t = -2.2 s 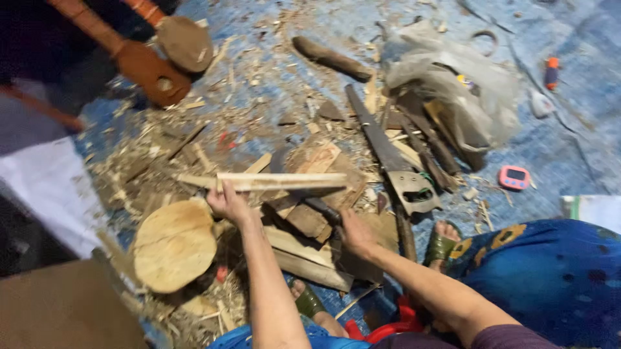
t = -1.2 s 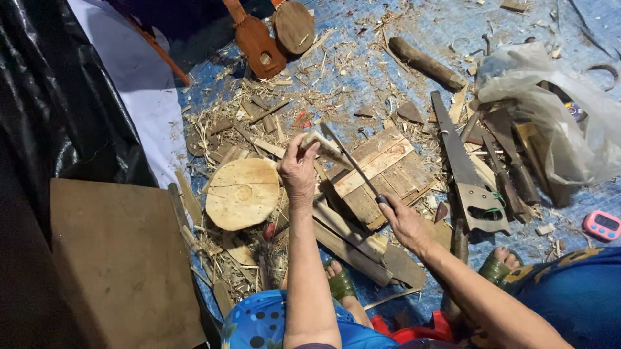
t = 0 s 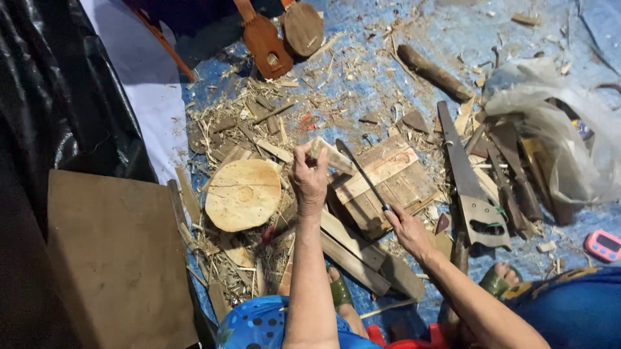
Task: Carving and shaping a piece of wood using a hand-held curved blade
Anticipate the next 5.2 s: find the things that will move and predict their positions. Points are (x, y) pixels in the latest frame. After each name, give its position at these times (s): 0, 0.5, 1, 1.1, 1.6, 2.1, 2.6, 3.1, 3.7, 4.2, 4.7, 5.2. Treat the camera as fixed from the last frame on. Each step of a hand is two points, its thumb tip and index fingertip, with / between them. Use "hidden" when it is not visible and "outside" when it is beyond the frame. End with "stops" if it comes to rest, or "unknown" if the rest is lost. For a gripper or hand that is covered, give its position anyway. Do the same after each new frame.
pale wooden strip: (332, 157) (322, 168) (315, 163) (315, 163) (315, 164) (315, 165) (311, 163) (312, 161) (313, 160) (316, 160) (334, 146) (360, 141)
curved billhook with wooden handle: (388, 209) (381, 218) (378, 217) (379, 216) (365, 214) (372, 214) (380, 211) (364, 206) (381, 209) (379, 210) (391, 212) (398, 210)
left hand: (322, 148)/(316, 148) (315, 155)/(314, 152) (297, 150)/(299, 154) (296, 150)/(298, 153) (289, 151)/(293, 154) (295, 152)/(297, 155) (288, 151)/(290, 155) (288, 149)/(291, 153) (296, 148)/(299, 151) (298, 145)/(302, 148) (316, 128)/(320, 129) (333, 109)/(344, 115)
right hand: (385, 213)/(383, 211) (380, 223)/(380, 221) (373, 222)/(372, 212) (377, 222)/(377, 210) (365, 222)/(362, 208) (373, 218)/(369, 204) (376, 216)/(376, 208) (365, 213)/(364, 195) (381, 217)/(379, 208) (377, 215)/(378, 206) (391, 216)/(389, 206) (397, 215)/(397, 208)

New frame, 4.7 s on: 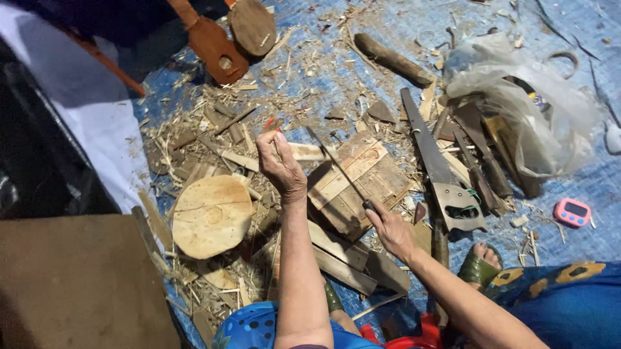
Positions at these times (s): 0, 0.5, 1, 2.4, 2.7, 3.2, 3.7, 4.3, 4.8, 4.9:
pale wooden strip: (300, 151) (325, 142) (312, 144) (307, 148) (308, 150) (306, 152) (305, 164) (294, 168) (286, 168) (288, 168)
curved billhook with wooden handle: (369, 207) (376, 202) (372, 203) (378, 198) (366, 198) (385, 201) (400, 177) (379, 196) (360, 211) (354, 212)
left hand: (278, 135)/(282, 135) (292, 113)/(305, 118) (280, 122)/(295, 136) (270, 132)/(288, 145) (267, 135)/(284, 146) (262, 138)/(279, 148) (217, 162)/(229, 171) (246, 150)/(263, 161) stops
right hand: (369, 212)/(367, 201) (376, 208)/(375, 200) (371, 210)/(368, 203) (378, 204)/(378, 196) (361, 205)/(366, 203) (380, 207)/(386, 211) (389, 174)/(391, 182) (369, 202)/(369, 179) (360, 220)/(353, 202) (352, 221)/(344, 204)

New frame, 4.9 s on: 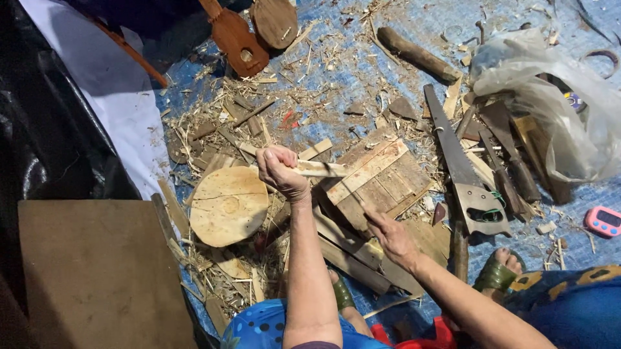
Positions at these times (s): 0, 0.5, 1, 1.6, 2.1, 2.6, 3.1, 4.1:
pale wooden strip: (307, 168) (301, 168) (299, 169) (306, 154) (309, 153) (309, 154) (309, 160) (331, 192)
curved billhook with wooden handle: (370, 215) (376, 215) (379, 212) (371, 206) (387, 210) (384, 202) (388, 208) (449, 168)
left hand: (269, 147)/(286, 160) (258, 151)/(276, 164) (252, 153)/(270, 162) (260, 134)/(279, 148) (256, 137)/(277, 149) (266, 135)/(282, 147) (268, 139)/(281, 154) (209, 200)/(232, 192)
right hand: (367, 224)/(360, 207) (376, 221)/(368, 201) (377, 218)/(372, 200) (370, 214)/(362, 194) (386, 215)/(381, 199) (384, 212)/(379, 194) (386, 214)/(382, 198) (429, 174)/(439, 161)

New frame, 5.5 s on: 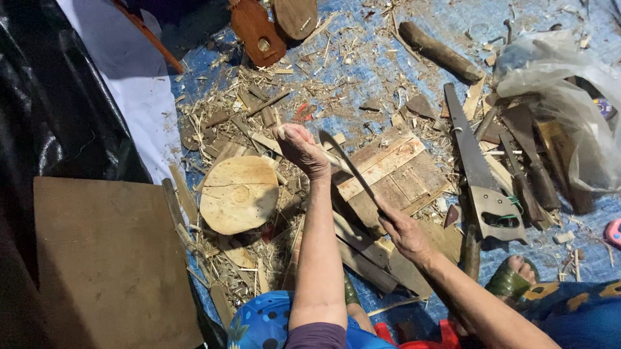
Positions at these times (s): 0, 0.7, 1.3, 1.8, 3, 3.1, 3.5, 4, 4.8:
left hand: (281, 126)/(299, 136) (281, 136)/(300, 139) (300, 136)/(298, 129) (279, 133)/(302, 149) (276, 138)/(296, 150) stops
right hand: (381, 220)/(374, 198) (382, 222)/(377, 201) (381, 223)/(374, 200) (383, 221)/(377, 199) (382, 221)/(376, 200) (380, 218)/(374, 191) (384, 214)/(377, 188) (384, 217)/(378, 191) (390, 219)/(389, 191)

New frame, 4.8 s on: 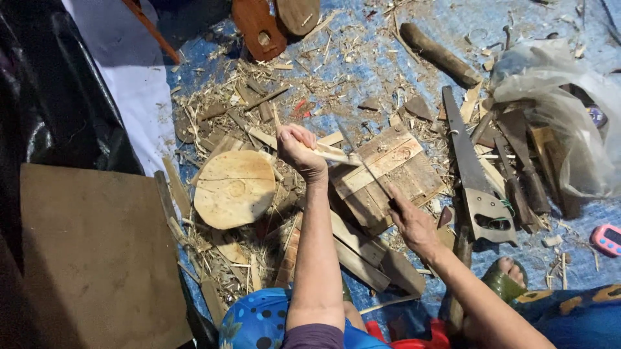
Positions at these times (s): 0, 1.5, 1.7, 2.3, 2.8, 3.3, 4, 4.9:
pale wooden strip: (323, 152) (323, 151) (325, 153) (323, 150) (326, 149) (326, 149) (330, 164) (351, 182)
curved billhook with wooden handle: (392, 202) (394, 210) (382, 212) (393, 208) (390, 202) (388, 201) (403, 189) (413, 196)
left hand: (280, 129)/(299, 139) (277, 135)/(296, 143) (277, 137)/(298, 141) (276, 129)/(296, 137) (281, 129)/(300, 135) (284, 129)/(305, 136) (262, 129)/(288, 146) (270, 146)/(298, 166)
right hand: (392, 216)/(392, 187) (394, 217)/(388, 201) (383, 220)/(377, 201) (392, 214)/(385, 197) (393, 211)/(387, 192) (388, 206)/(378, 186) (398, 196)/(407, 185) (408, 190)/(411, 208)

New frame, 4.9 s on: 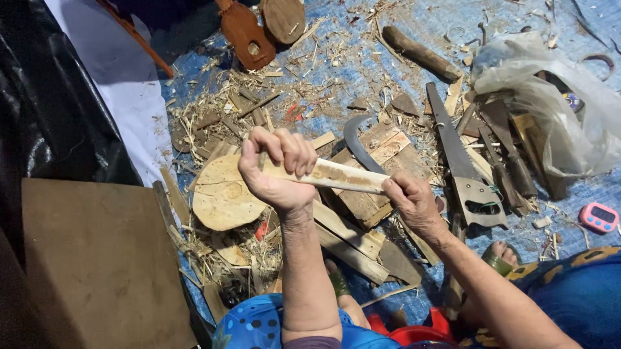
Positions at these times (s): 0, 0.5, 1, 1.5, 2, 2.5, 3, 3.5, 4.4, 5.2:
pale wooden strip: (328, 174) (317, 173) (300, 160) (305, 149) (308, 146) (305, 146) stops
curved billhook with wooden handle: (386, 181) (386, 181) (386, 181) (381, 187) (356, 195) (376, 205) (358, 193) stops
left hand: (246, 142)/(274, 159) (226, 140)/(249, 156) (234, 141)/(258, 149) (260, 130)/(278, 138) (261, 122)/(279, 131) (259, 122)/(277, 133) (254, 131)/(273, 138) (254, 131)/(272, 137) (253, 136)/(273, 141) (256, 137)/(276, 142)
right hand: (386, 181)/(390, 198) (392, 181)/(395, 200) (397, 184)/(402, 167) (386, 202)/(383, 185) (358, 207)/(353, 192) (383, 220)/(378, 203) (363, 211)/(355, 194) (366, 211)/(358, 195) (366, 208)/(356, 188) (365, 210)/(359, 193)

